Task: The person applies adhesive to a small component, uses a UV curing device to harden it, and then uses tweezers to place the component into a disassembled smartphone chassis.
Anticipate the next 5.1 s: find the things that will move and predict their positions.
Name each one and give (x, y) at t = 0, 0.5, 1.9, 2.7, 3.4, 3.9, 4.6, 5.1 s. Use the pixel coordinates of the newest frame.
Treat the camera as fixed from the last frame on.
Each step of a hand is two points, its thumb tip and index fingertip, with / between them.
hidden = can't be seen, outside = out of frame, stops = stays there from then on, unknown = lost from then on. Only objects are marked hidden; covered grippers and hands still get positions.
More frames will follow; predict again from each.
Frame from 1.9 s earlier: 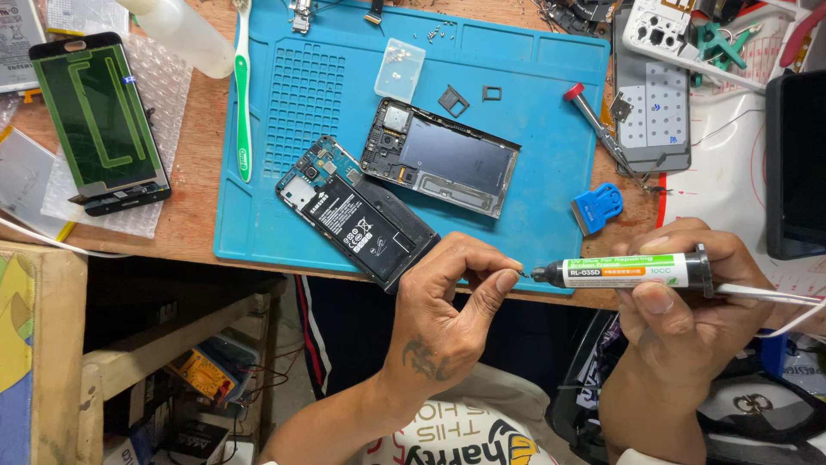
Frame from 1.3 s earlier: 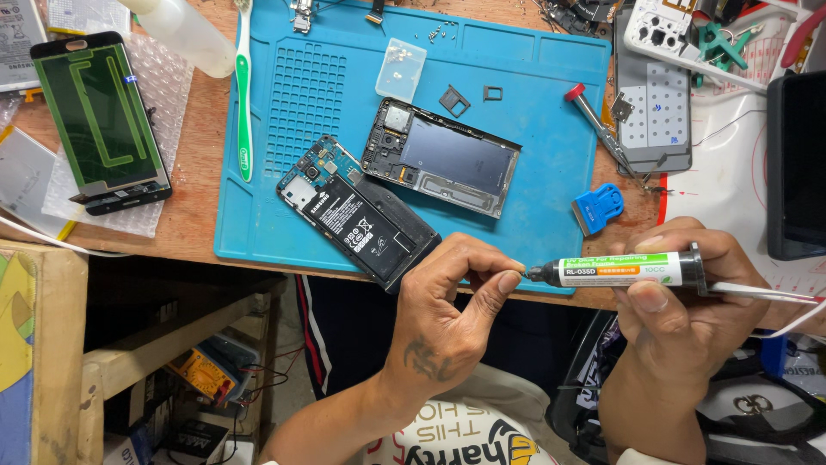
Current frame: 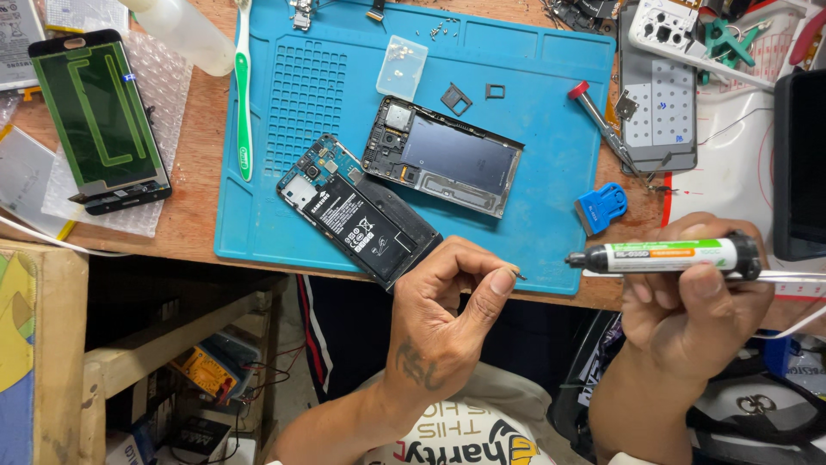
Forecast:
black adhesive syringe with label: (665, 256) (630, 261) (629, 262) (659, 238) (628, 255) (618, 258) stops
metal tweezers: (772, 275) (738, 270) (741, 271) (759, 259) (734, 264) (726, 265) stops
right hand: (705, 268)/(690, 252) (669, 269)/(651, 250) (664, 271)/(651, 249) (699, 249)/(689, 240) (664, 260)/(653, 240) (651, 262)/(639, 241) stops

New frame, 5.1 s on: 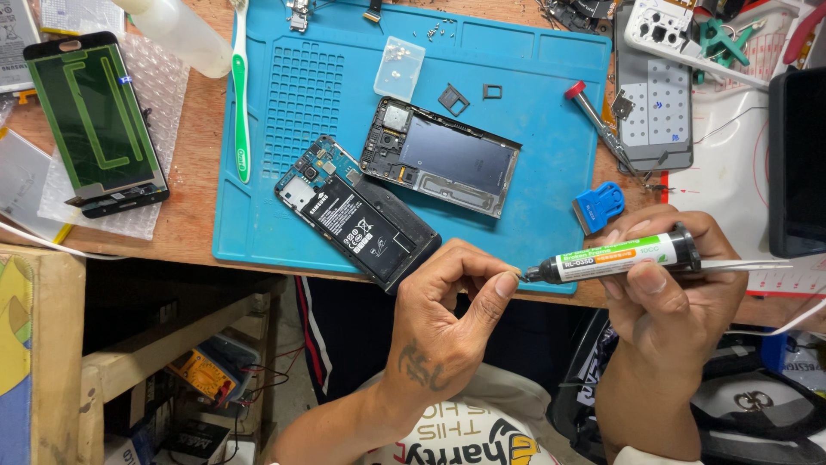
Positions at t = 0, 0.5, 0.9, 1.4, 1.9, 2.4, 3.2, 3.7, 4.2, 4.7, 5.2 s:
black adhesive syringe with label: (616, 258) (651, 246) (638, 250) (622, 255) (649, 228) (644, 163) (583, 149) (568, 137) (568, 146) stops
metal tweezers: (723, 265) (755, 260) (745, 260) (729, 263) (737, 242) (735, 172) (630, 131) (596, 136) (593, 114) (569, 41) (543, 74)
tiny thin phone component: (520, 276) (520, 275) (519, 275) (523, 278) (519, 277) (520, 279) (501, 281) (501, 287) (496, 284) (518, 289) (521, 291)
left hand: (515, 277)/(517, 283) (511, 276)/(513, 280) (511, 274)/(513, 281) (513, 278)/(516, 280) (509, 276)/(511, 286) (509, 283)/(508, 277) (489, 283)/(492, 281) (491, 288)/(493, 287) (488, 285)/(490, 285) (508, 289)/(508, 288) (512, 294)/(510, 290)
right hand: (649, 265)/(640, 240) (686, 253)/(675, 236) (675, 252)/(663, 233) (656, 256)/(646, 236) (683, 232)/(670, 200) (663, 157)/(670, 106) (579, 124)/(599, 98) (556, 144)/(557, 89) (551, 145)/(573, 71) (583, 51)/(577, 28) (566, 73)/(570, 38)

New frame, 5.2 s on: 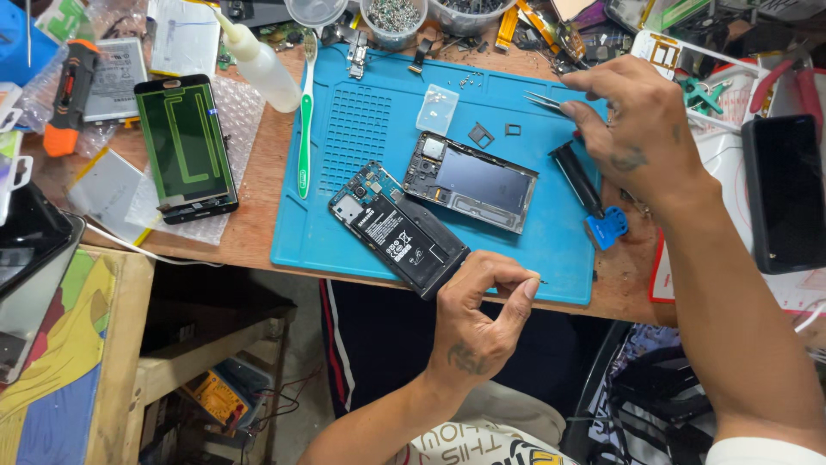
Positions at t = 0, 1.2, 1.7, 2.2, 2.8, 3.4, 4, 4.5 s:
metal tweezers: (552, 105) (598, 105) stops
green UV curing lamp with fan: hidden outside (651, 140) (568, 252) (558, 267) (563, 265) (568, 232) (563, 219)
tiny thin phone component: (542, 282) (534, 273) (529, 269) (514, 282) (532, 292) (531, 298) (530, 262) (528, 245)
left hand: (535, 284)/(533, 281) (528, 276)/(528, 275) (525, 271)/(521, 269) (505, 284)/(506, 281) (524, 294)/(529, 288) (522, 303)/(527, 296) (536, 261)/(536, 248) (537, 241)/(534, 233)
right hand: (569, 110)/(570, 84) (676, 2)/outside (611, 171)/(704, 106) (530, 264)/(594, 231) (590, 279)/(580, 250) (565, 302)/(587, 266) (581, 265)/(606, 228) (589, 259)/(599, 217)

